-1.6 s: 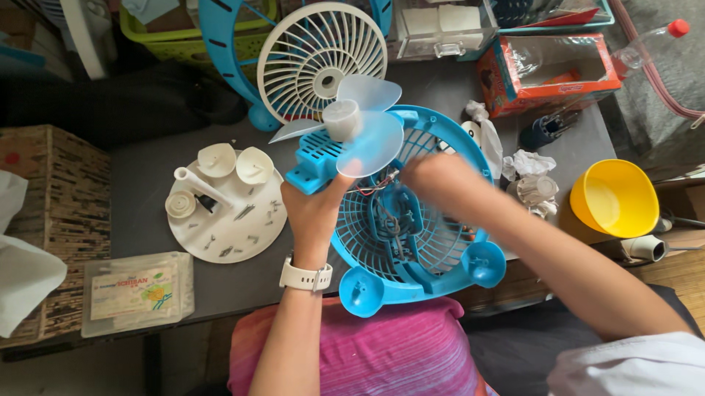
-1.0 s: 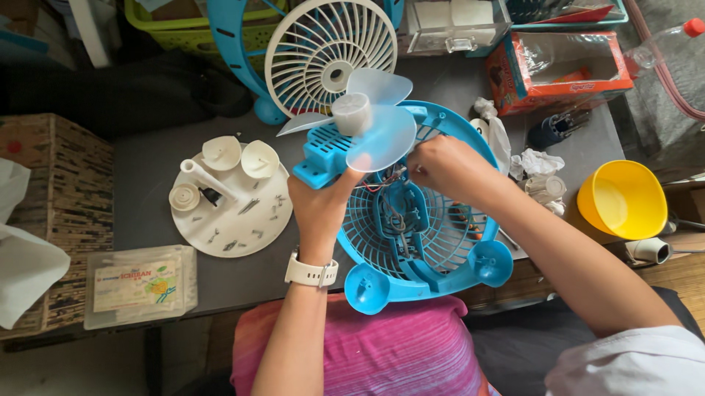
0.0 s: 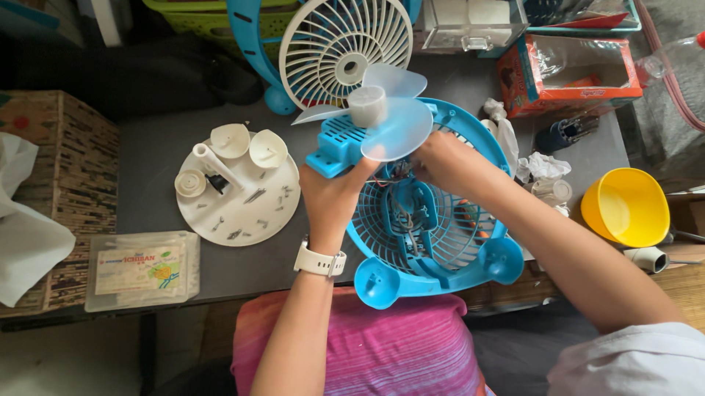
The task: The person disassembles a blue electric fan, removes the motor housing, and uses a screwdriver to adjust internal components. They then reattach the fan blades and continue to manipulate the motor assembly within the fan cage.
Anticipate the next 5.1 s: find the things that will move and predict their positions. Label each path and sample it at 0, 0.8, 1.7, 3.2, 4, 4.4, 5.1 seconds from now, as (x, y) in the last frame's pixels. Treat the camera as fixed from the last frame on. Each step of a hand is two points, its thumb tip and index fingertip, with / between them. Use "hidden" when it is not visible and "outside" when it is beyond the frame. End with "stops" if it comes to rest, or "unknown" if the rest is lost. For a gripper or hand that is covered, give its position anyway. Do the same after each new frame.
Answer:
blue round fan cage with feet: (427, 199) (422, 200) (425, 201) (439, 202) stops
right hand: (423, 176)/(416, 171) (422, 167)/(414, 153) (427, 177)/(422, 170) (410, 160)/(402, 150) (423, 165)/(421, 162) (412, 193)/(416, 190) (435, 189)/(433, 186)

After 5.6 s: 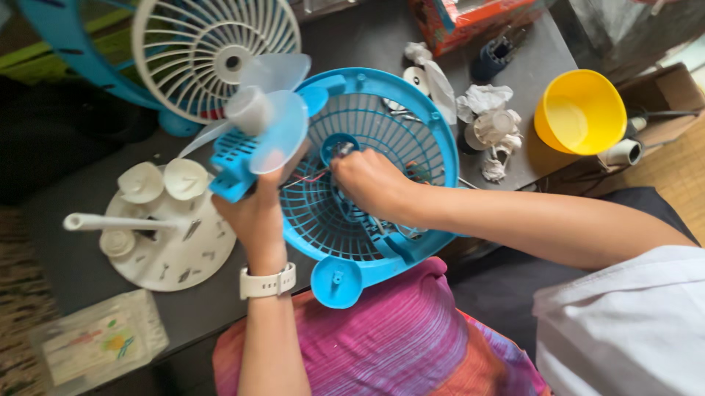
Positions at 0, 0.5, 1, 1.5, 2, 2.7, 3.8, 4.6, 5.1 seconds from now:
blue round fan cage with feet: (368, 175) (362, 176) (359, 175) (357, 178) (358, 177) (354, 176) (361, 176) (357, 174) (351, 170)
white cotton swab: hidden hidden hidden hidden hidden (407, 159) (621, 109) (576, 121) (571, 99)
left hand: (275, 159)/(259, 154) (267, 160)/(255, 155) (264, 160)/(253, 153) (265, 162)/(255, 158) (263, 160)/(257, 156) (267, 154)/(253, 147) (277, 150)/(254, 132) (270, 147)/(252, 135) (264, 146)/(253, 144)
right hand: (345, 178)/(344, 174) (324, 180)/(335, 178) (330, 194)/(339, 195) (333, 194)/(335, 195) (331, 196)/(340, 201) (423, 150)/(415, 161) (636, 110)/(638, 104) (585, 120)/(593, 113) (581, 106)/(585, 98)

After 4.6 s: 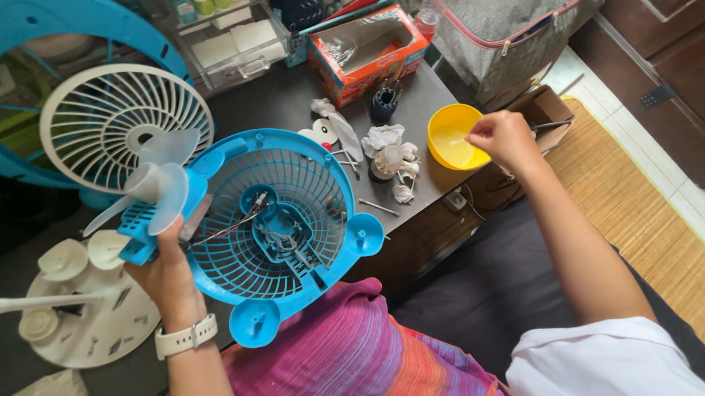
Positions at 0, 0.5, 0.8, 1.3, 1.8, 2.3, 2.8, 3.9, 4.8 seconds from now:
blue fan motor housing with translucent blades: (152, 202) (141, 204) (141, 204) (139, 207) stops
blue round fan cage with feet: (269, 223) (262, 221) (252, 222) (221, 230) (215, 237) (220, 238) stops
white cotton swab: (462, 141) (436, 128) (291, 206) hidden hidden hidden hidden hidden hidden
left hand: (172, 215)/(154, 207) (168, 215)/(160, 214) (173, 215)/(169, 217) (172, 216)/(160, 221) (169, 220)/(157, 221) (176, 219)/(159, 223) (174, 220)/(160, 224) (177, 221)/(160, 224) (179, 221)/(166, 229)
right hand: (467, 139)/(473, 132) (444, 132)/(446, 125) (308, 198)/(295, 190) (293, 215)/(272, 209) (282, 216)/(272, 211) (292, 223)/(279, 220) (285, 225)/(270, 223) (278, 212)/(273, 207) (274, 231)/(273, 227)

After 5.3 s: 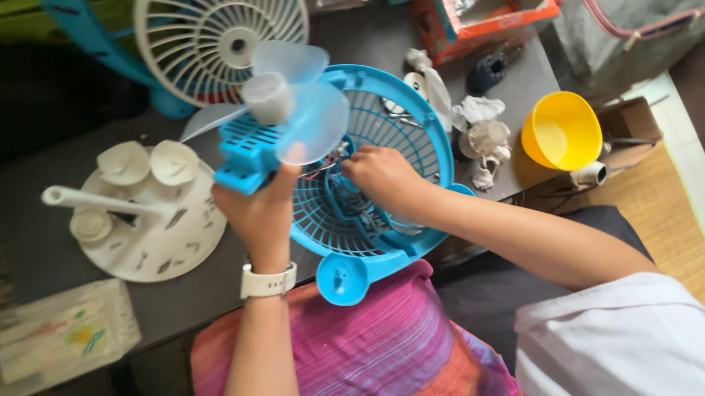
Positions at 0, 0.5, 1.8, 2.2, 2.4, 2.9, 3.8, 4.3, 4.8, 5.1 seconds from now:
blue round fan cage with feet: (366, 172) (373, 169) (362, 173) (345, 180) (341, 179) (337, 179) stops
left hand: (297, 148)/(281, 161) (294, 151)/(278, 161) (292, 152)/(278, 163) (295, 155)/(276, 158) (295, 156)/(270, 153) stops
right hand: (358, 181)/(353, 174) (370, 183)/(367, 180) (380, 195)/(372, 193) (386, 189)/(386, 179) (385, 199)/(383, 191) (387, 200)/(377, 196) (390, 194)/(384, 192) (391, 195)/(384, 194) (379, 210)/(377, 207) (380, 200)/(377, 196)

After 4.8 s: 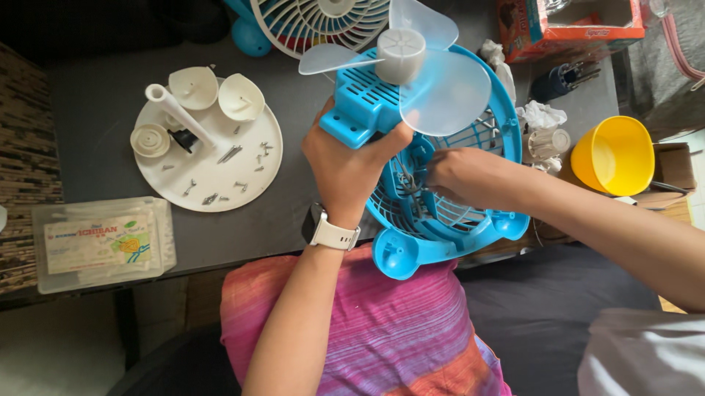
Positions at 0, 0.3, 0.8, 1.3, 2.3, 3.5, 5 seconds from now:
right hand: (443, 195)/(440, 192) (446, 185)/(443, 180) (450, 203)/(455, 201) (450, 187)/(458, 187) (448, 194)/(436, 185) (442, 197)/(428, 188) (436, 187)/(421, 180)

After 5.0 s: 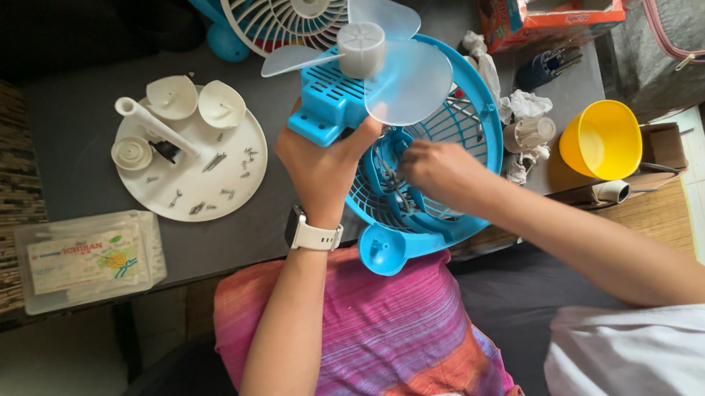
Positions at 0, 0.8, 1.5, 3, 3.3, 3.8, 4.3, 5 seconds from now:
right hand: (420, 179)/(406, 173) (418, 177)/(413, 174) (429, 194)/(426, 193) (423, 182)/(424, 180) (427, 189)/(426, 185) (437, 201)/(431, 195) (442, 213)/(442, 212) (442, 213)/(445, 212)

